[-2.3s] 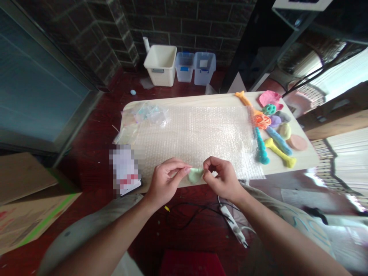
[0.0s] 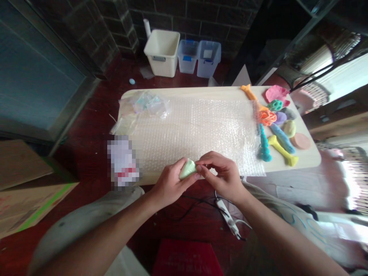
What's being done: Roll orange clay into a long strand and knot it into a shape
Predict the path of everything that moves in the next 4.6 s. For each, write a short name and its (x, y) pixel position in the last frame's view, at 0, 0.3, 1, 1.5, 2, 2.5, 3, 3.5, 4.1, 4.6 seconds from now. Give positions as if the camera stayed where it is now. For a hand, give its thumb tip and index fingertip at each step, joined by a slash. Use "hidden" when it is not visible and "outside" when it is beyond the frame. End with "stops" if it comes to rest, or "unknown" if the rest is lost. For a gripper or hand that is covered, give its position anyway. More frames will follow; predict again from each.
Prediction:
bag of light green clay: (188, 169) (187, 169) (190, 172) (194, 183) (192, 199) (194, 173) (192, 170) (189, 167) (191, 169) (191, 171)
left hand: (200, 174)/(191, 176) (200, 176)/(192, 176) (202, 178)/(199, 174) (205, 192)/(197, 190) (198, 220)/(188, 208) (201, 182)/(200, 171) (196, 173)/(193, 178) (198, 173)/(193, 168) (199, 175)/(194, 173) (199, 176)/(194, 174)
right hand: (198, 168)/(195, 167) (199, 170)/(193, 172) (199, 170)/(195, 164) (202, 177)/(200, 178) (199, 189)/(202, 191) (206, 170)/(206, 170) (202, 175)/(195, 168) (203, 169)/(196, 170) (204, 172)/(203, 176) (200, 171)/(198, 172)

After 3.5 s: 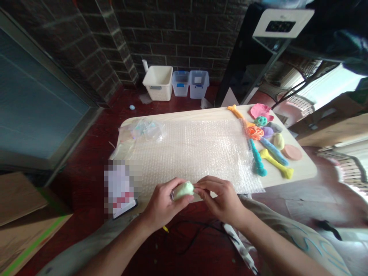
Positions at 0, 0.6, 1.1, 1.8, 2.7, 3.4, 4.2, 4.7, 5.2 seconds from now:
left hand: (193, 195)/(189, 190) (194, 197)/(190, 195) (194, 199)/(191, 196) (197, 204)/(191, 196) (194, 194)/(190, 186) (196, 194)/(193, 186) (195, 194)/(194, 187) (194, 194)/(194, 187) (195, 197)/(193, 191)
right hand: (197, 191)/(190, 192) (199, 193)/(199, 198) (194, 193)/(193, 195) (197, 199)/(196, 200) (196, 188)/(194, 190) (196, 186)/(196, 188) (199, 180)/(200, 187) (196, 188)/(198, 192) (194, 191)/(198, 194)

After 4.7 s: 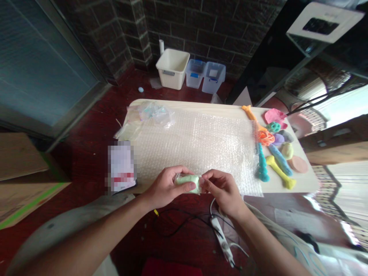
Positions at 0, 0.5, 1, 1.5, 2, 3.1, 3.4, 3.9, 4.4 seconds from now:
bag of light green clay: (188, 182) (187, 185) (191, 180) (188, 183) (192, 179) (187, 172) (183, 172) (189, 175) (181, 182)
left hand: (197, 185)/(196, 179) (197, 189)/(195, 183) (199, 181)/(194, 178) (197, 185)/(196, 180) (199, 180)/(196, 176) (194, 174)/(195, 165) (192, 173)/(194, 172) (197, 178)/(205, 180) (195, 176)/(192, 190)
right hand: (200, 180)/(200, 184) (197, 183)/(199, 186) (202, 174)/(204, 183) (198, 177)/(200, 183) (204, 173)/(205, 180) (187, 188)/(183, 200) (182, 194)/(182, 195) (185, 193)/(183, 206) (177, 204)/(176, 203)

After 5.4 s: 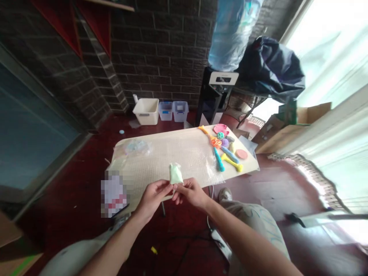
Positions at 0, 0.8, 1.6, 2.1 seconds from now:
bag of light green clay: (175, 173) (174, 181) (182, 178) (177, 196)
left hand: (175, 185)/(177, 185) (173, 197)/(172, 197) (184, 191)/(182, 195) (178, 203)/(180, 207)
right hand: (175, 185)/(175, 196) (177, 194)/(181, 197) (182, 191)/(188, 193) (177, 207)/(179, 210)

